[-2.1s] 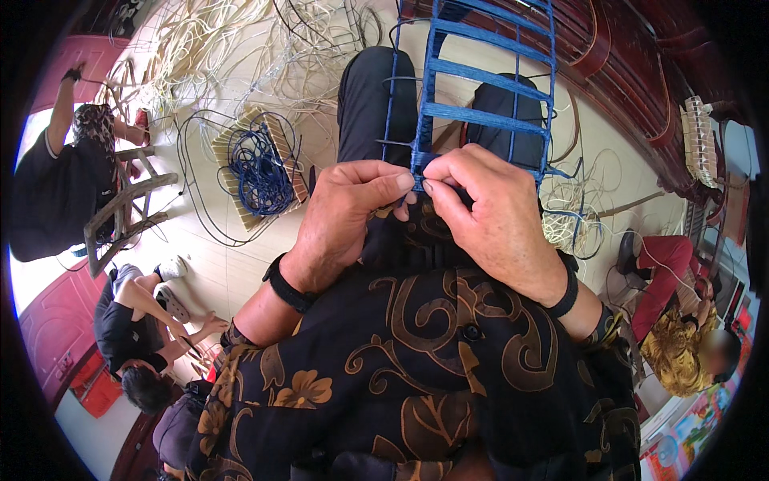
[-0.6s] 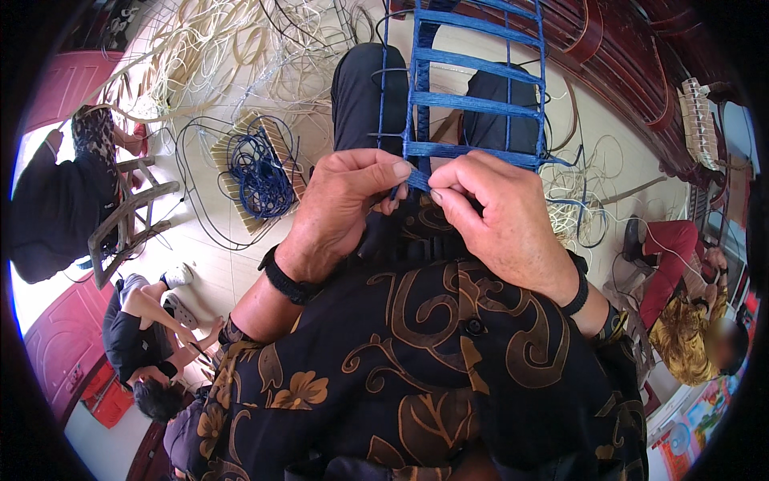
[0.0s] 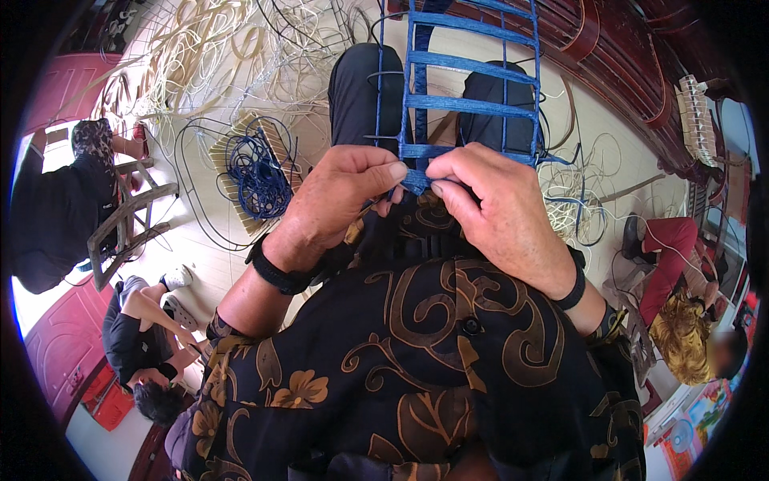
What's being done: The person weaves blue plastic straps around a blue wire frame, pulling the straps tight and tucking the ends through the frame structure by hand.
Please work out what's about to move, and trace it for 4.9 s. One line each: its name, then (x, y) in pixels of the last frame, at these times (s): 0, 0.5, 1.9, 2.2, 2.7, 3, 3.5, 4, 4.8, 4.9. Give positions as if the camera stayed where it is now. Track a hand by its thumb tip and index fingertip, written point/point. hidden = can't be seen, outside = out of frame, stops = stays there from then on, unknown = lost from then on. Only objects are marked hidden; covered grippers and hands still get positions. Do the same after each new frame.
long blue plastic strap: (416, 182) (407, 171) (401, 191) (409, 179) (423, 171) (414, 164) (406, 171) (415, 166) (420, 175) (422, 177)
left hand: (401, 165)/(407, 185) (385, 156)/(396, 154) (402, 166)/(411, 178) (403, 169)/(410, 175) (410, 185)/(413, 172) (411, 181)/(415, 172) (409, 177)/(415, 168) (413, 183)/(419, 166) (414, 162)/(411, 170) (415, 159)/(412, 168)
right hand: (441, 187)/(443, 177) (431, 166)/(431, 157) (426, 202)/(422, 190) (422, 173)/(424, 165) (445, 172)/(449, 163) (433, 151)/(449, 149) (422, 167)/(410, 145) (439, 177)/(447, 157) (435, 173)/(443, 165) (436, 176)/(446, 165)

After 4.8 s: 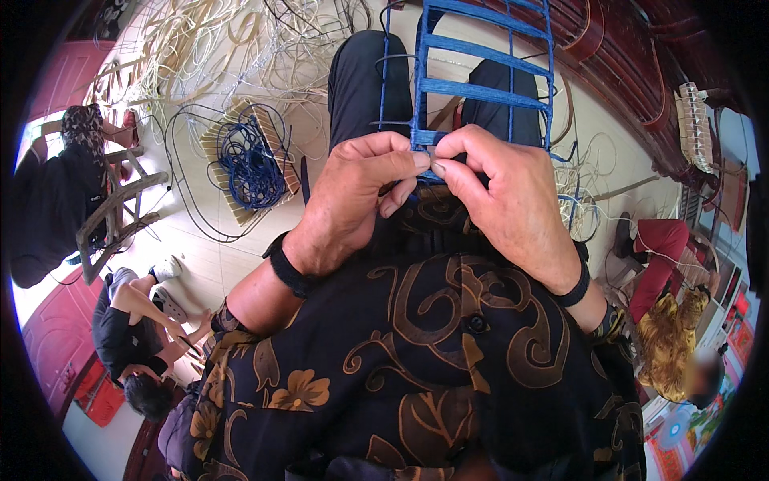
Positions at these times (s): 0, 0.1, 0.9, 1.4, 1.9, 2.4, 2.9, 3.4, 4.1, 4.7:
blue wire basket frame: (481, 75) (482, 74) (485, 83) (485, 85) (484, 81) (482, 80) (484, 83) (494, 85) (488, 82) (486, 89)
long blue plastic strap: (428, 168) (430, 170) (427, 176) (438, 181) (441, 176) (446, 174) (465, 164) (477, 160) (533, 132) (535, 136)
left hand: (421, 154)/(418, 163) (422, 152)/(420, 161) (416, 153)/(419, 168) (428, 161)/(430, 176) (425, 157)/(425, 171) (427, 163)/(425, 170) (424, 158)/(418, 168) (431, 156)/(436, 159) (418, 158)/(428, 161) (414, 188)/(436, 169)
right hand: (444, 167)/(452, 159) (445, 170)/(456, 159) (449, 183)/(455, 181) (457, 181)/(468, 175) (459, 170)/(479, 170) (460, 163)/(482, 158) (503, 161)/(512, 148) (475, 199)/(482, 186) (452, 181)/(460, 181) (453, 184)/(452, 176)

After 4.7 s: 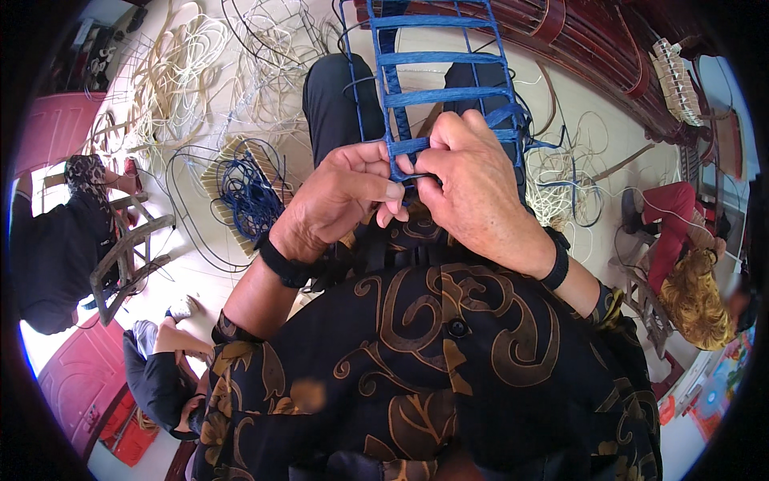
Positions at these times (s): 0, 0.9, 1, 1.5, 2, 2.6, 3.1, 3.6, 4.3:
long blue plastic strap: (500, 115) (502, 117) (502, 117) (503, 120) (504, 117) (413, 172) (402, 185) (409, 189) (407, 191)
left hand: (393, 188)/(411, 167) (403, 184)/(423, 177) (407, 183)/(421, 178) (408, 184)/(420, 182) (408, 190)/(417, 186) (415, 179)/(422, 177) (408, 188)/(416, 180) (410, 192)/(420, 183) (417, 197)/(421, 197)
right hand: (431, 178)/(428, 170) (431, 184)/(439, 179) (432, 183)/(436, 178) (434, 190)/(432, 174) (437, 189)/(429, 172) (447, 169)/(450, 158) (421, 189)/(417, 172) (429, 186)/(423, 176) (443, 223)/(436, 199)

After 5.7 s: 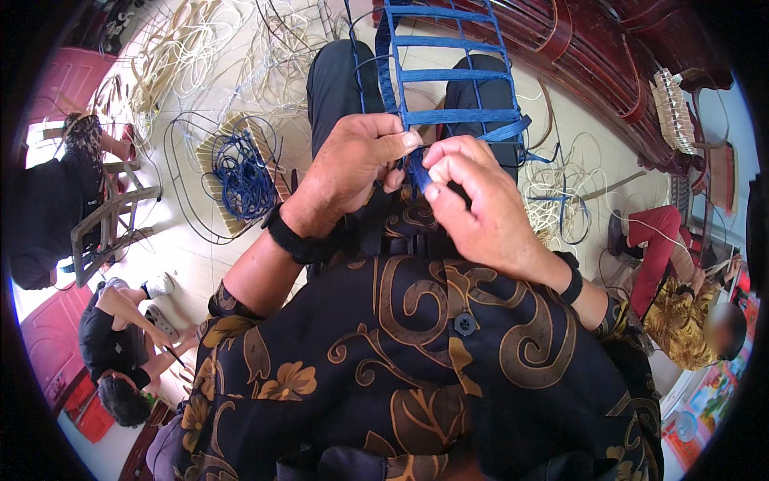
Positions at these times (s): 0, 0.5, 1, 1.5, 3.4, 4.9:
blue wire basket frame: (449, 70) (446, 69) (441, 67) (442, 62) (440, 54) (444, 52)
long blue plastic strap: (419, 172) (412, 164) (416, 114) (447, 86) (550, 60) (594, 268)
left hand: (416, 133)/(414, 151) (411, 129)/(408, 148) (397, 134)/(409, 145) (409, 145)/(413, 146) (419, 121)/(415, 132) (409, 111)/(406, 123)
right hand: (432, 192)/(442, 186) (415, 181)/(428, 213) (444, 69)/(430, 97) (467, 54)/(422, 72) unknown

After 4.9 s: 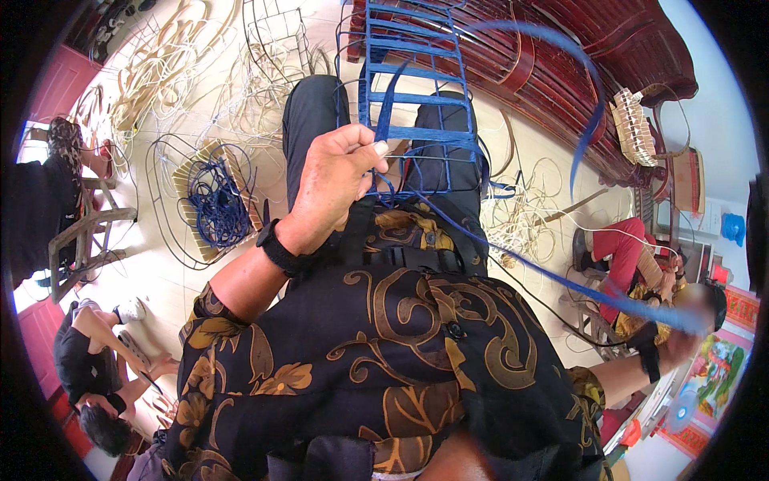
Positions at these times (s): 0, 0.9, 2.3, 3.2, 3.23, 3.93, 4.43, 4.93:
long blue plastic strap: (553, 277) (546, 244) (539, 246) (416, 194) (420, 199) (460, 223) (451, 128) (452, 127)
left hand: (384, 145)/(382, 156) (382, 145)/(383, 154) (386, 139)/(391, 142) stops
right hand: (683, 291)/(678, 276) (663, 342)/(656, 324) (644, 354)/(640, 343) (417, 219)/(432, 218) (426, 228)/(440, 228) (646, 303)/(652, 302) (490, 146)/(491, 131) (547, 100)/(550, 90)

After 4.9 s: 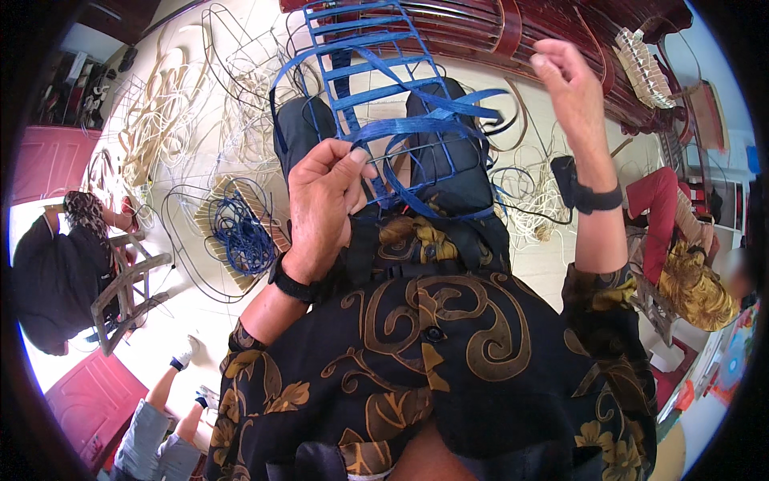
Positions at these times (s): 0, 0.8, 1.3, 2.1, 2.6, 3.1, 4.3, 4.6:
long blue plastic strap: (427, 124) (449, 115) (429, 225) (459, 136) (433, 139) (480, 116) (539, 131) (545, 96)
left hand: (359, 149)/(363, 157) (357, 150)/(361, 155) (358, 147)/(362, 154) (347, 151)/(354, 161) (348, 156)/(355, 162) (347, 154)/(352, 160) (335, 155)/(341, 161) (333, 156)/(340, 162)
right hand: (531, 63)/(532, 51) (642, 44)/(630, 35) (452, 261)/(465, 258) (614, 219)/(613, 213) (477, 126)/(477, 117) (545, 41)/(552, 44) (706, 130)/(703, 130) (717, 107)/(714, 90)

